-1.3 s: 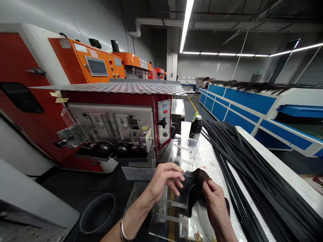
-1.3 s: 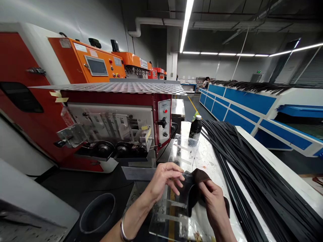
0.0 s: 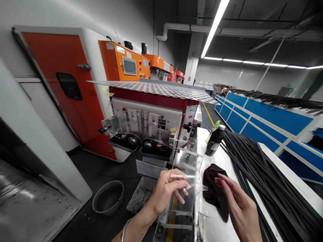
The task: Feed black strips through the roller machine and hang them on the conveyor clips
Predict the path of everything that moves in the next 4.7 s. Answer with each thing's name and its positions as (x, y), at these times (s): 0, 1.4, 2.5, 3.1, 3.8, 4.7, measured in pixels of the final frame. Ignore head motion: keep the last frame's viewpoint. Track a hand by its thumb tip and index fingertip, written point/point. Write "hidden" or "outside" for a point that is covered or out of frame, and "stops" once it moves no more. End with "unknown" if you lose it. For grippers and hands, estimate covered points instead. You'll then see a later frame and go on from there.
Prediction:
clear plastic guard: (183, 198) (112, 165) (55, 156) (93, 153) (131, 126) (127, 123)
left hand: (187, 181)/(190, 181) (101, 172)/(107, 171) (16, 150)/(65, 142) (60, 135)/(65, 135) (99, 107)/(103, 106) (101, 108)/(105, 104)
right hand: (219, 181)/(215, 175) (121, 167)/(124, 171) unknown

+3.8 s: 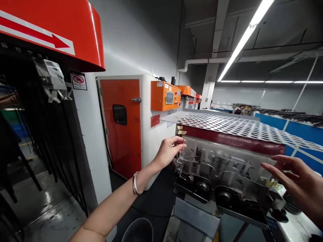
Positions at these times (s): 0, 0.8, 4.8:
clear plastic guard: (222, 168) (220, 166) (218, 173)
right hand: (266, 169)/(275, 161) (269, 167)/(273, 160) outside

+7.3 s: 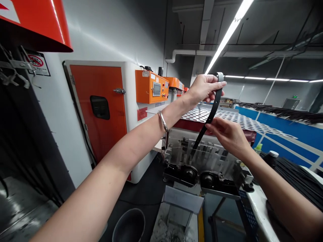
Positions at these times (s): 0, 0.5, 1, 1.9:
black strip: (215, 108) (212, 115) (212, 127) (210, 137)
left hand: (228, 82)/(222, 88) (222, 94)/(216, 99) (218, 116)/(209, 119) (174, 224)/(176, 231)
right hand: (207, 126)/(208, 130) (205, 133)/(209, 139) (212, 147)/(216, 147) (195, 200)/(195, 199)

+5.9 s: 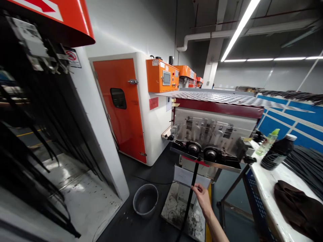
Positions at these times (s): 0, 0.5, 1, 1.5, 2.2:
black strip: (192, 188) (148, 193) outside outside outside

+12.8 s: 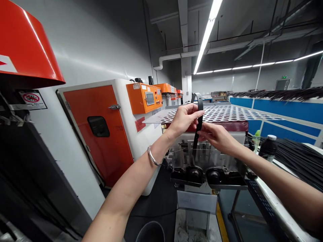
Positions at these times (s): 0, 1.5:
black strip: (200, 120) (203, 142)
left hand: (206, 112)/(201, 115) outside
right hand: (199, 133)/(201, 135) (208, 206)/(209, 205)

